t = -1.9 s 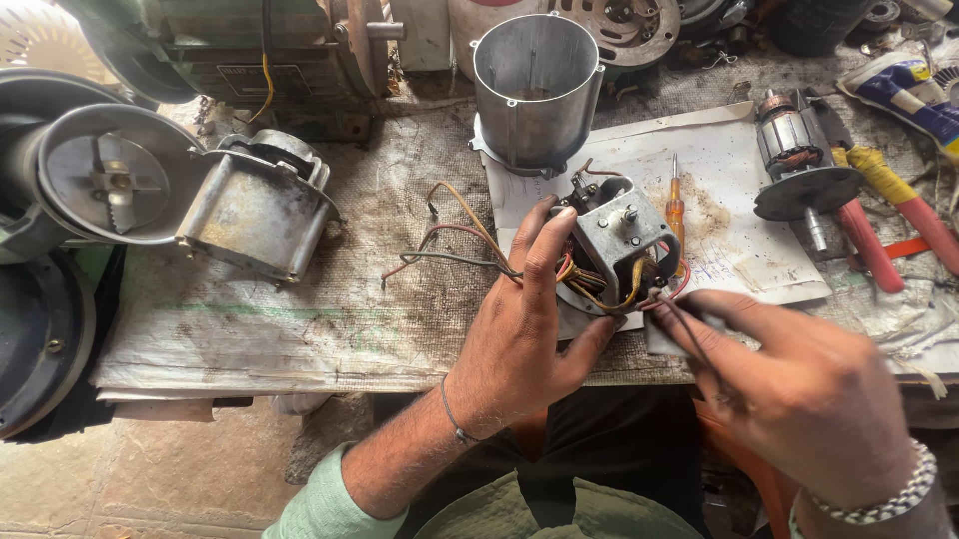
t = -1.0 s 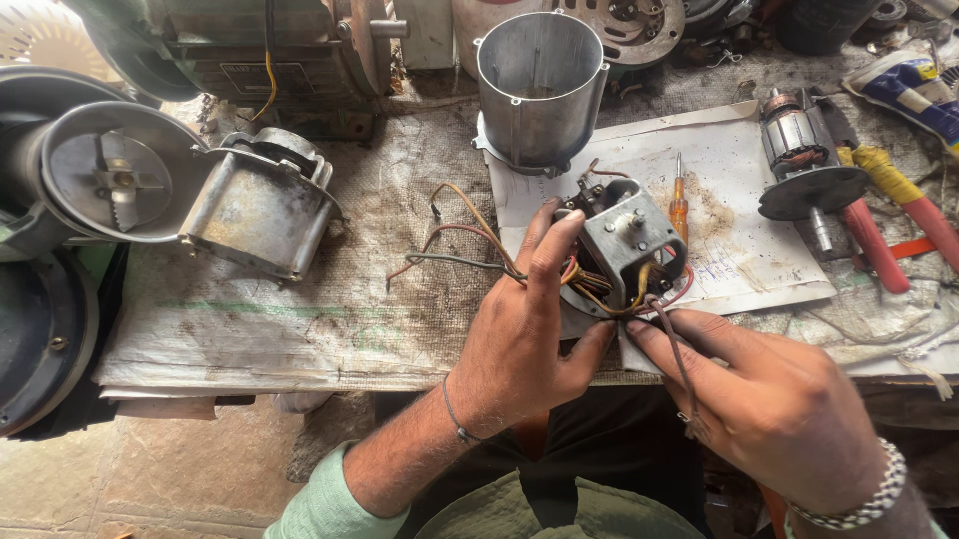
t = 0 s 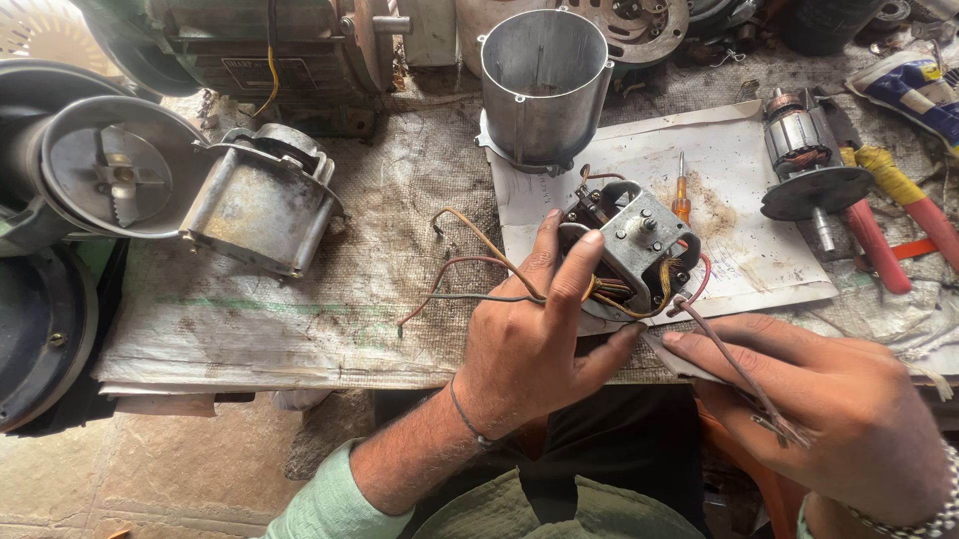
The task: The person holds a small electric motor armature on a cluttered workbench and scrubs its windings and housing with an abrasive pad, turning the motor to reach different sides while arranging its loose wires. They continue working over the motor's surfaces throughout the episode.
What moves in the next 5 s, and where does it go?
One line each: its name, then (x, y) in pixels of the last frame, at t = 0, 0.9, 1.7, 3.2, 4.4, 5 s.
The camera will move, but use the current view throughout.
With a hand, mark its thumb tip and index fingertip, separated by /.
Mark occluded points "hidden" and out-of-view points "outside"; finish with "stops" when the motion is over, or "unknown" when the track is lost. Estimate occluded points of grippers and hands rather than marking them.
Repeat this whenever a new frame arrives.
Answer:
dark gray abrasive pad: (682, 359) (650, 337) (677, 339) (702, 333) (796, 261) (908, 293)
left hand: (631, 333)/(586, 233) (600, 307)/(572, 227) (623, 330)/(590, 229) (633, 330)/(591, 243) (638, 326)/(607, 235) (637, 325)/(609, 233)
right hand: (713, 408)/(673, 338) (641, 345)/(651, 309) (658, 329)/(667, 295) (688, 353)/(727, 303) (792, 266)/(811, 218) (882, 285)/(913, 257)

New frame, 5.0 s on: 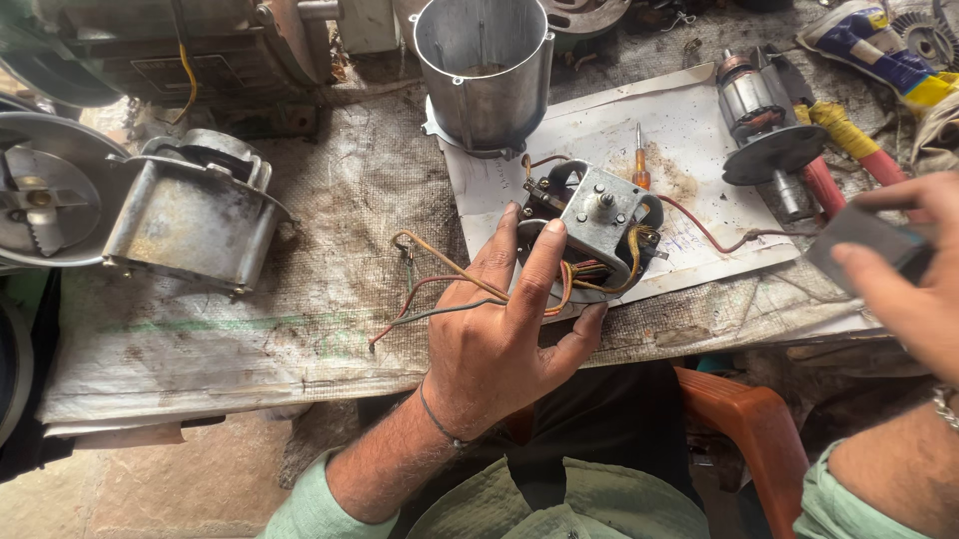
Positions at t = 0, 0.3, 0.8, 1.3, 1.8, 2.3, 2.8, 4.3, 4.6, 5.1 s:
dark gray abrasive pad: (866, 249) (934, 194) (892, 196) (683, 328) (643, 317) (638, 310) (646, 306) (680, 297) (688, 301) (679, 306)
left hand: (599, 310)/(559, 218) (601, 308)/(586, 230) (606, 306)/(623, 247) (553, 357)/(492, 260) (576, 315)/(514, 186) (578, 313)/(513, 181) (582, 317)/(508, 181) (594, 315)/(511, 179) (598, 322)/(519, 173) (582, 313)/(526, 183)
right hand: (841, 243)/(869, 212) (898, 188)/(891, 194) (878, 225)/(899, 185) (724, 361)/(709, 323) (674, 347)/(647, 309) (665, 342)/(641, 305) (669, 347)/(643, 303) (686, 325)/(671, 290) (699, 334)/(683, 303) (692, 340)/(674, 309)

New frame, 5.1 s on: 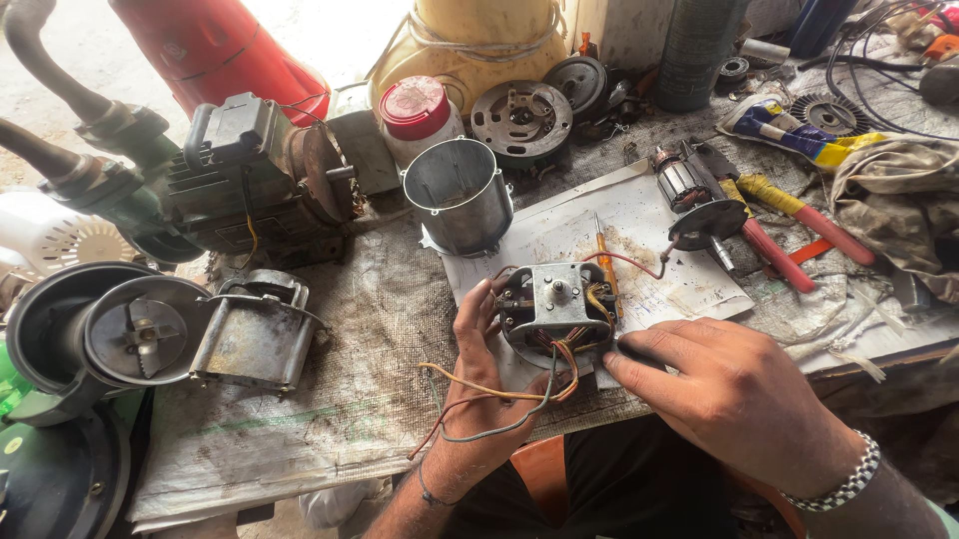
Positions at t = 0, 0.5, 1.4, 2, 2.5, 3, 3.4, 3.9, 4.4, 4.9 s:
dark gray abrasive pad: (623, 361) (631, 349) (620, 355) (605, 368) (605, 371) (608, 373) (597, 371) (598, 356) (607, 355) (611, 356)
left hand: (554, 377)/(486, 280) (570, 381)/(484, 289) (562, 379)/(476, 287) (553, 382)/(535, 336) (543, 372)/(505, 302) (539, 373)/(484, 288) (575, 417)/(484, 286) (551, 374)/(493, 284) stops
right hand: (641, 388)/(618, 363) (647, 374)/(624, 349) (640, 376)/(622, 355) (631, 391)/(610, 366) (632, 394)/(611, 373) (632, 397)/(611, 373) (617, 398)/(601, 368) (635, 367)/(613, 357) (627, 358)/(614, 354) (622, 361)/(616, 357)

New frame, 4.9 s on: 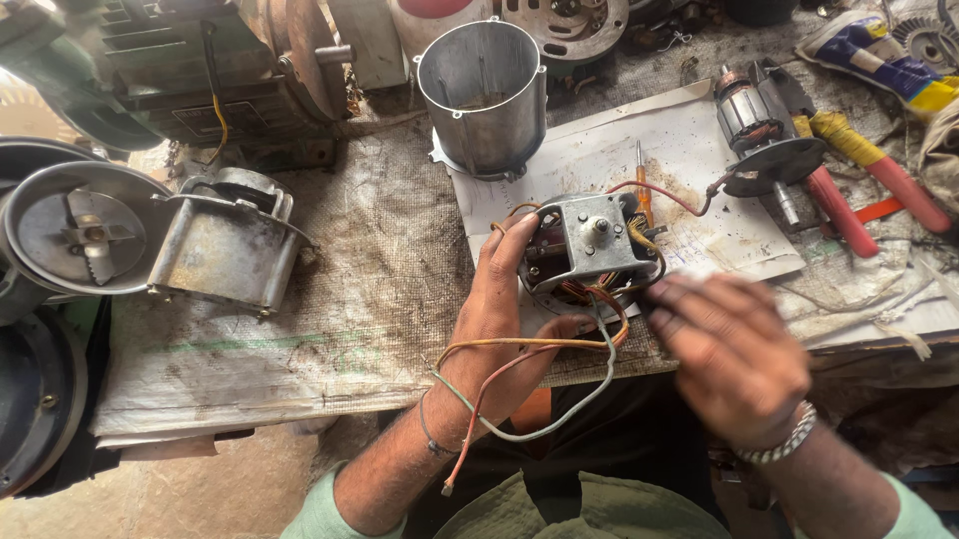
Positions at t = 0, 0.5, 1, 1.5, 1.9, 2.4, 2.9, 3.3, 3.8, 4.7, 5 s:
dark gray abrasive pad: (650, 311) (642, 307) (635, 308) (632, 329) (629, 327) (621, 314) (621, 318) (613, 323) (626, 337) stops
left hand: (582, 325)/(528, 216) (582, 326)/(526, 214) (580, 330)/(528, 214) (577, 324)/(525, 221) (579, 327)/(525, 218) (573, 330)/(520, 219) (583, 338)/(523, 222) (656, 401)/(524, 234) (678, 204)/(621, 164) (733, 158)/(679, 163) (727, 159)/(672, 149)
right hand: (662, 318)/(658, 314) (674, 324)/(654, 312) (676, 331)/(651, 313) (639, 346)/(633, 326) (655, 333)/(637, 317) (658, 335)/(640, 319) (633, 331)/(645, 327) (635, 337)/(633, 328) (651, 336)/(632, 329) (653, 341)/(634, 334) (654, 341)/(636, 337)

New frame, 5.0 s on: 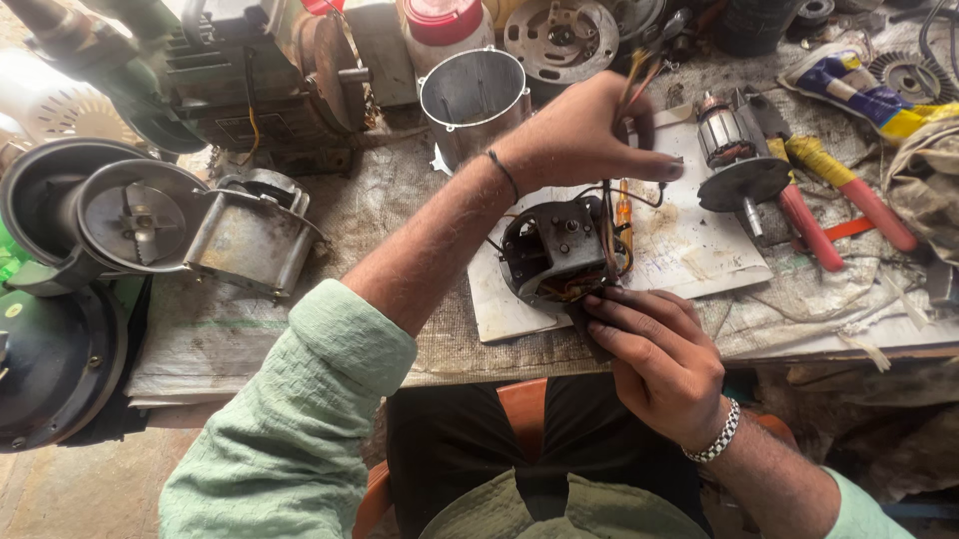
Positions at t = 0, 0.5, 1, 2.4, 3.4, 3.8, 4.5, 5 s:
small electric motor with colored wires: (560, 255) (563, 255) (581, 258) (544, 263) stops
dark gray abrasive pad: (590, 325) (594, 328) (604, 341) (583, 297) hidden hidden hidden hidden
left hand: (684, 172)/(640, 162) (649, 187)/(569, 172) (589, 321)/(628, 205) (562, 332)/(523, 218) (558, 333)/(524, 219) (557, 323)/(522, 217) (558, 327)/(523, 222) (553, 330)/(523, 225)
right hand: (615, 333)/(597, 326) (614, 338)/(597, 325) (623, 340)/(602, 326) (608, 318)/(591, 286) (606, 343)/(571, 311) (621, 333)/(584, 303) (620, 342)/(579, 300) (618, 340)/(576, 306)

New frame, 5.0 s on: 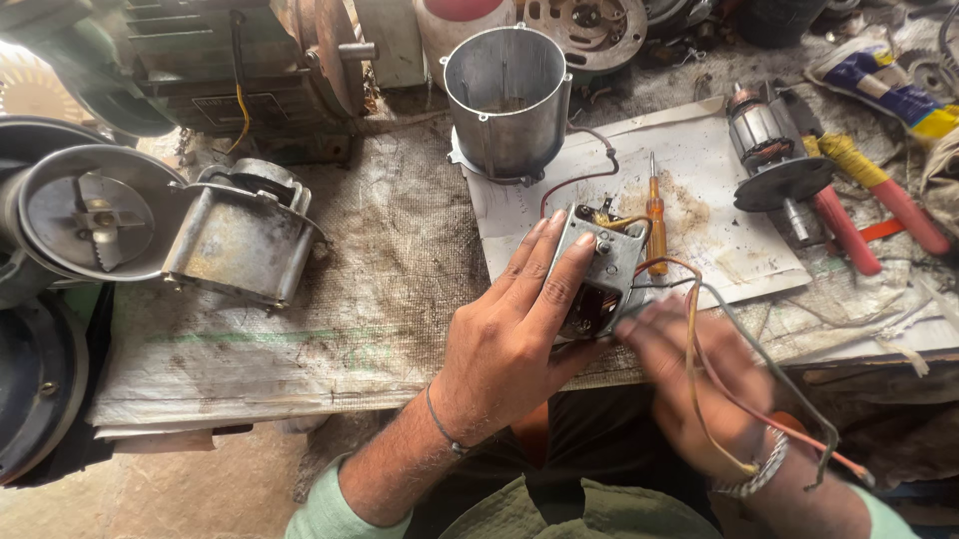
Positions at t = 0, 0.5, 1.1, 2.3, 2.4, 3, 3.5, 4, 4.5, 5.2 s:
dark gray abrasive pad: hidden hidden (635, 310) (639, 318) (632, 324) (638, 311) (635, 325) (650, 326) stops
left hand: (604, 347)/(584, 233) (599, 346)/(585, 232) (601, 348)/(586, 233) (600, 348)/(590, 230) (591, 345)/(591, 228) (567, 338)/(580, 228) (595, 341)/(574, 233) stops
right hand: (669, 355)/(631, 320) (661, 368)/(620, 330) (675, 353)/(638, 307) (666, 337)/(648, 315) (664, 344)/(644, 322) (666, 333)/(644, 316) (634, 347)/(636, 318) (645, 351)/(653, 293) (635, 338)/(641, 288) (641, 350)/(641, 292)

